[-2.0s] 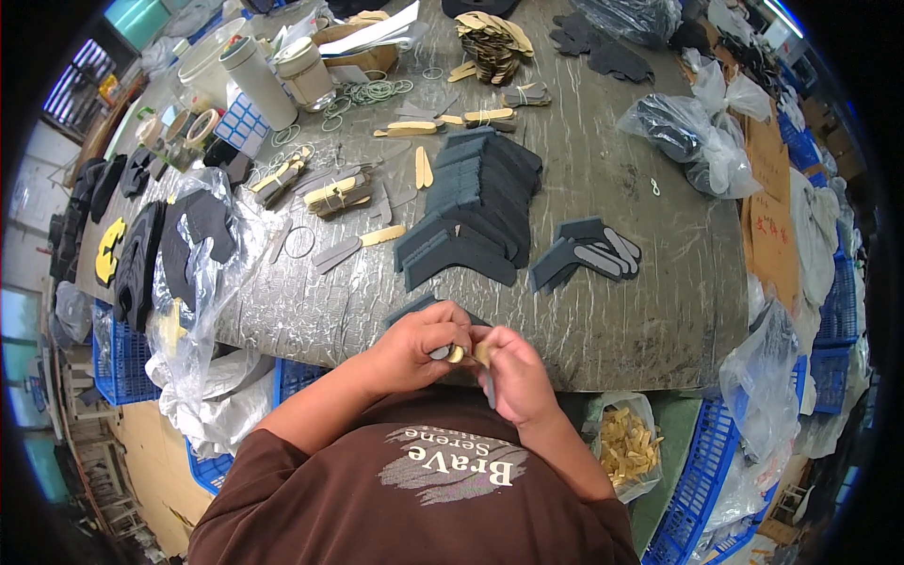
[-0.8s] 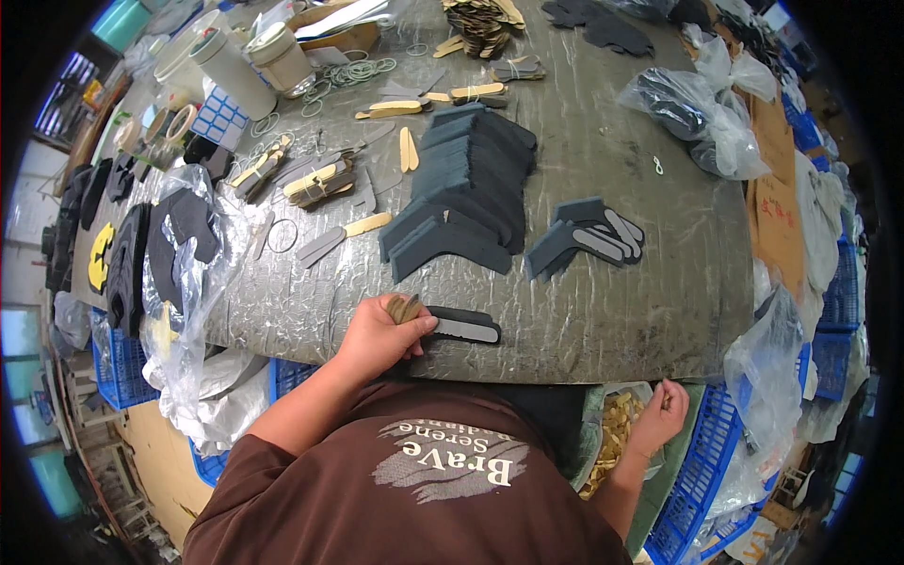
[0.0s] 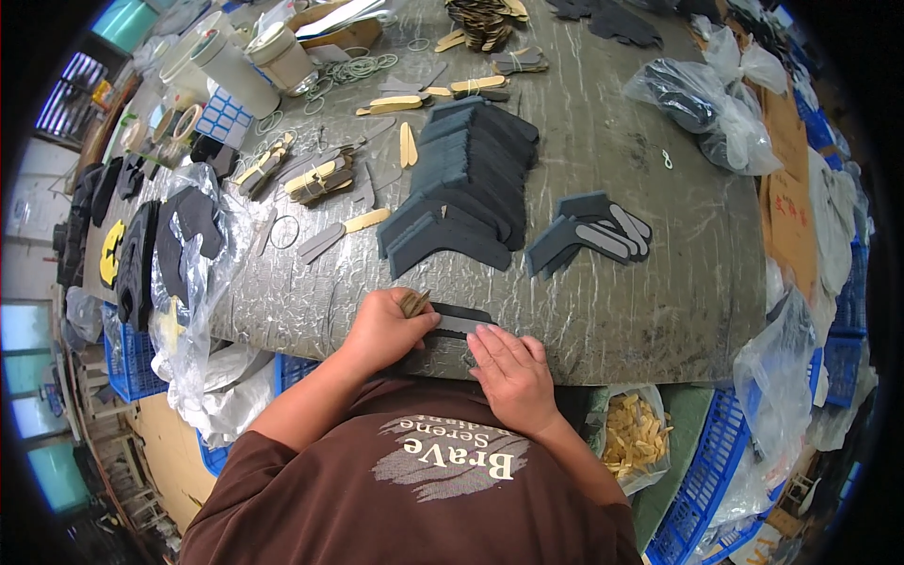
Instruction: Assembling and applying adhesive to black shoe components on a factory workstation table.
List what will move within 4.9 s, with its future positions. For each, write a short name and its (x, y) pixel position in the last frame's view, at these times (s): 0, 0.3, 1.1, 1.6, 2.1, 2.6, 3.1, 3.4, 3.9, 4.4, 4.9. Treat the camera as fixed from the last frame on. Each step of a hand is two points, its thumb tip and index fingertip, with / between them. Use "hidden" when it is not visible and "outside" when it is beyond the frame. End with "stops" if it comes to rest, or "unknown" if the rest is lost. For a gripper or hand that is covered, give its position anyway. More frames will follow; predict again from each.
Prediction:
bundle of tan-backed adhesive strips: (414, 304) (431, 308) (451, 324) (447, 340) (445, 349) (411, 293) (415, 294) (425, 296) (440, 254) (421, 337) (379, 316)
grey adhesive strip: (460, 325) (461, 324) (585, 255) stops
black angled shoe piece: (449, 323) (450, 325) (546, 253) stops
grey adhesive strip: hidden hidden hidden hidden (478, 383) (458, 317) (456, 315) (458, 314) (597, 254) stops
black angled shoe piece: (459, 309) (459, 309) (459, 309) (459, 309) (459, 309) (439, 314) (442, 314) (444, 315) (564, 253) stops
fanned batch of black shoe pieces: (444, 232) (444, 232) (444, 232) (444, 232) (444, 232) (444, 232) (444, 232) (444, 232) (457, 231) (427, 264) (434, 265)
black angled shoe piece: hidden hidden hidden hidden hidden hidden hidden hidden hidden (436, 301) (457, 302)
left hand: (436, 319)/(426, 322) (432, 315)/(424, 310) (459, 351)/(472, 303) (458, 367)/(476, 326) (454, 348)/(462, 334) (429, 308)/(422, 310) (430, 308)/(422, 309) (430, 306)/(421, 298) (434, 266)/(443, 229) (410, 348)/(418, 307) (396, 337)/(405, 291)
right hand: (477, 374)/(474, 345) (481, 364)/(481, 330) (468, 335)/(470, 330) (464, 346)/(463, 348) (476, 339)/(469, 338) (487, 351)/(486, 338) (488, 352)/(481, 337) (486, 349)/(483, 334) (613, 267)/(623, 250) (439, 287)/(446, 280) (633, 340)/(636, 333)

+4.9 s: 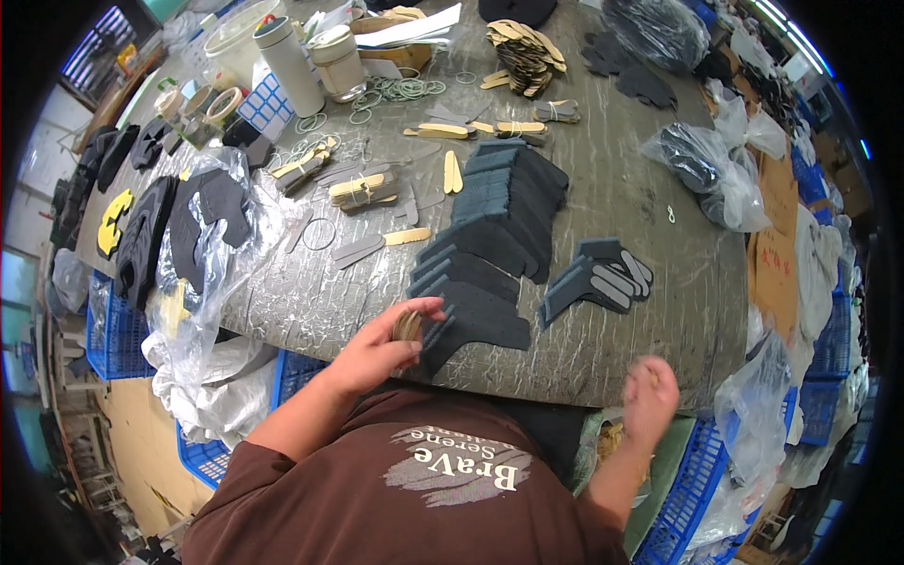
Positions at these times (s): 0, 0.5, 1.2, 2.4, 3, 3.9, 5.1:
bundle of tan-backed adhesive strips: (408, 329) (467, 356) (466, 363) (455, 309) (465, 314) (486, 316) (461, 327)
grey adhesive strip: hidden hidden hidden (492, 334) (490, 333) (532, 339) (483, 348)
black angled shoe piece: (469, 329) (469, 329) (469, 329) (469, 329) (469, 329) (502, 322) (465, 351)
left hand: (424, 350)/(434, 308) (477, 381)/(498, 341) (476, 386)/(497, 351) (465, 325)/(457, 325) (463, 323)/(456, 316) (497, 325)/(498, 312) (456, 333)/(454, 325)
right hand: (629, 368)/(632, 362) (542, 380)/(546, 381) (483, 368)/(482, 371) (509, 367)/(511, 355) (508, 365)/(511, 356) (554, 355)/(560, 352) (491, 382)/(492, 371)

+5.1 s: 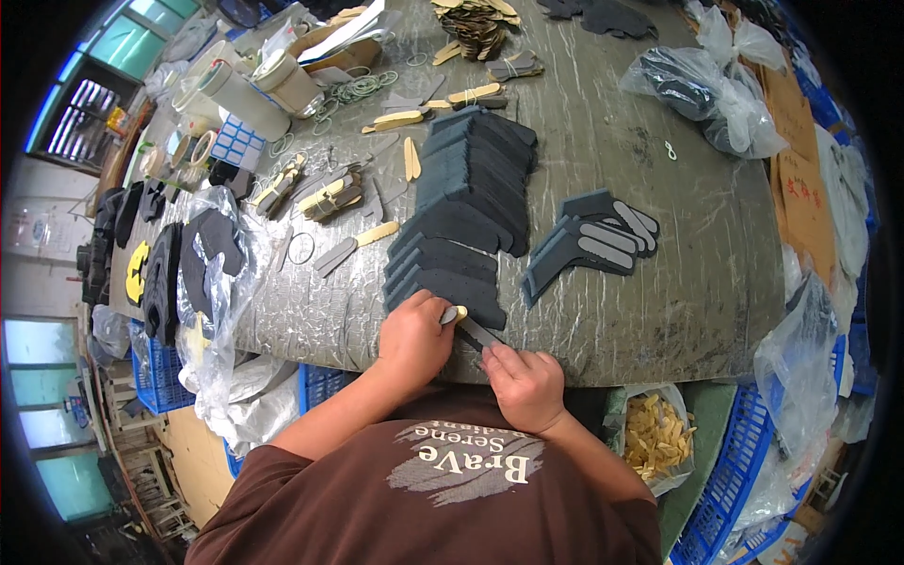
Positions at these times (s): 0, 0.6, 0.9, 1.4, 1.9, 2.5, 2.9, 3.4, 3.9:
bundle of tan-backed adhesive strips: (453, 314) (448, 328) (446, 307) (456, 327) (447, 345) (451, 291) (434, 299) (424, 336) (437, 359)
grey adhesive strip: (479, 333) (479, 334) (475, 330) (481, 333) (482, 331) (485, 330) (476, 329) (468, 371) (462, 359)
left hand: (449, 321)/(446, 312) (448, 340)/(446, 324) (453, 321)/(442, 314) (452, 330)/(453, 318) (434, 345)/(453, 318) (457, 312)/(443, 297) (443, 312)/(437, 299) (453, 354)/(445, 340) (445, 362)/(439, 356)
right hand: (491, 368)/(491, 357) (489, 366)/(488, 355) (490, 368)/(483, 348) (490, 367)/(481, 346) (485, 350)/(505, 336) (491, 347)/(506, 338) (491, 347)/(505, 341) (464, 374)/(460, 348) (462, 368)/(460, 353)

